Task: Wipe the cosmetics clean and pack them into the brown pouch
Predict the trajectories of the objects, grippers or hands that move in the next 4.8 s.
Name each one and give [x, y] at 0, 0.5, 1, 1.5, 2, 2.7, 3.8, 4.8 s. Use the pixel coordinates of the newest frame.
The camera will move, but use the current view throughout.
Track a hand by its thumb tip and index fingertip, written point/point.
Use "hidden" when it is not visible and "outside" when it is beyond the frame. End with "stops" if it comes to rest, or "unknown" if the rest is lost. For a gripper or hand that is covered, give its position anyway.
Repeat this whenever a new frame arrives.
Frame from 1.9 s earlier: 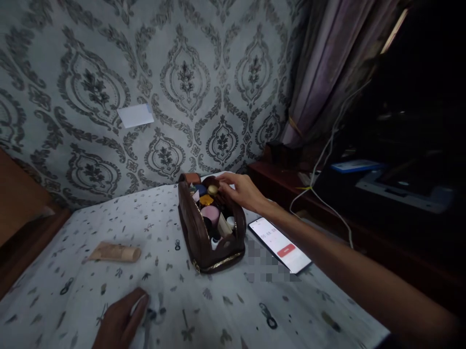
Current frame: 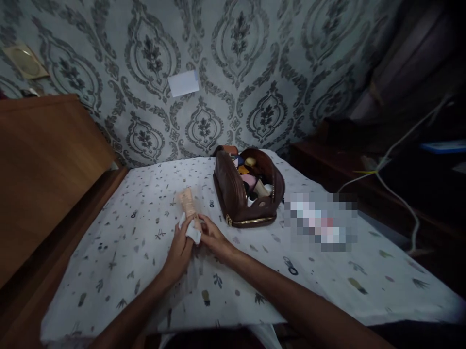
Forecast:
beige cosmetic tube: [191, 210] [183, 218] [179, 219] [187, 218] [181, 223] [184, 214] [181, 221] [195, 206]
white wipe: [191, 231] [175, 202] [160, 204] [185, 216] [161, 207] [176, 206] [165, 201] [218, 233]
left hand: [191, 231]/[193, 215] [179, 199]/[167, 189] [159, 195]/[174, 190] [188, 216]/[191, 201] [167, 198]/[175, 203] [181, 202]/[187, 202] [164, 197]/[182, 201] [214, 237]/[222, 224]
right hand: [191, 232]/[192, 215] [187, 242]/[185, 219] [188, 241]/[180, 225] [190, 234]/[189, 227] [189, 240]/[190, 240] [190, 233]/[187, 222] [191, 228]/[184, 239] [202, 209]/[191, 224]

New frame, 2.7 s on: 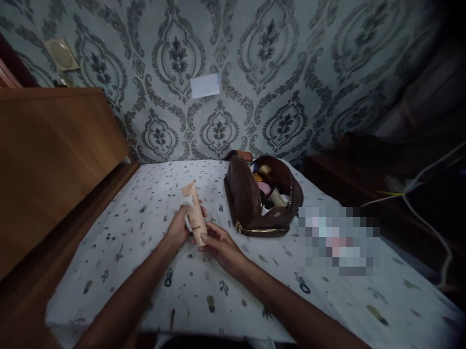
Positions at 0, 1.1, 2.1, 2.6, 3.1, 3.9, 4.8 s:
beige cosmetic tube: [196, 214] [192, 222] [207, 208] [200, 225] [187, 234] stops
white wipe: [187, 206] [178, 200] [229, 239] [188, 208] [183, 209] [183, 212] [183, 223]
left hand: [193, 202]/[199, 202] [177, 195]/[194, 201] [224, 241]/[233, 230] [194, 197]/[194, 185] [185, 208]/[186, 204] [174, 219]/[177, 220] [177, 225]/[180, 225]
right hand: [202, 235]/[198, 223] [203, 230]/[194, 240] [214, 212]/[201, 225] [208, 225]/[200, 231] [193, 266]/[191, 245] [196, 261]/[187, 245] [194, 262]/[187, 248]

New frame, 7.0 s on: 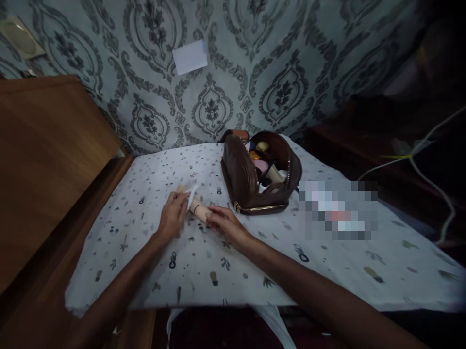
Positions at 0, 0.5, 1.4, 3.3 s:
beige cosmetic tube: [197, 207] [193, 193] [206, 161] hidden
white wipe: [191, 196] [177, 177] [207, 184] [240, 185]
left hand: [185, 201]/[191, 194] [185, 179]/[187, 184] [225, 196]/[223, 191] [235, 196]/[233, 195]
right hand: [205, 214]/[201, 210] [206, 213]/[201, 203] [224, 197]/[227, 179] unknown

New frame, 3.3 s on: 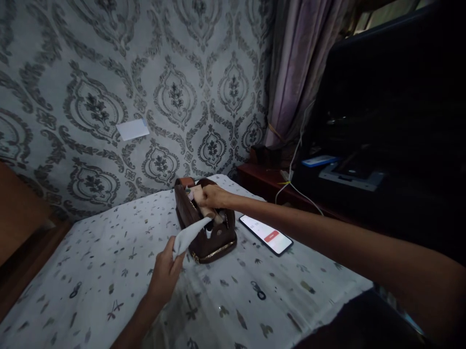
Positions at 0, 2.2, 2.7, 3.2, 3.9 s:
white wipe: [188, 236] hidden hidden hidden [143, 254]
left hand: [184, 250]/[184, 248] [188, 173]/[185, 171] [197, 180]/[198, 176] [207, 218]/[221, 205] [200, 205]/[190, 190]

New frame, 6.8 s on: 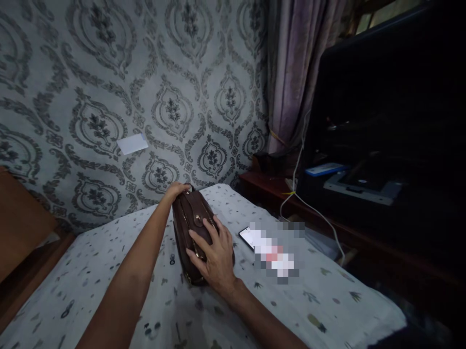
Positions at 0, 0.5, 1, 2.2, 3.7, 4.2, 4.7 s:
left hand: [190, 184]/[187, 190] [190, 181]/[187, 187] [192, 181]/[188, 185] [192, 188]/[192, 187] [182, 192]/[178, 196] [175, 188]/[177, 191] [176, 188]/[181, 192]
right hand: [192, 246]/[190, 232] [191, 246]/[190, 232] [190, 246]/[192, 227] [186, 252]/[196, 216] [188, 249]/[190, 222] [188, 249]/[189, 228] [189, 248]/[190, 226]

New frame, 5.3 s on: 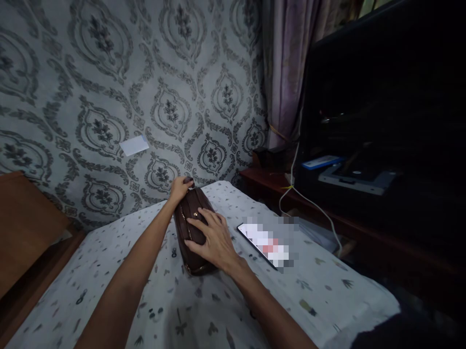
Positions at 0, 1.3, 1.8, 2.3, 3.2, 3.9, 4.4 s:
left hand: [192, 182]/[192, 186] [178, 189]/[176, 194] [193, 192]/[194, 188] unknown

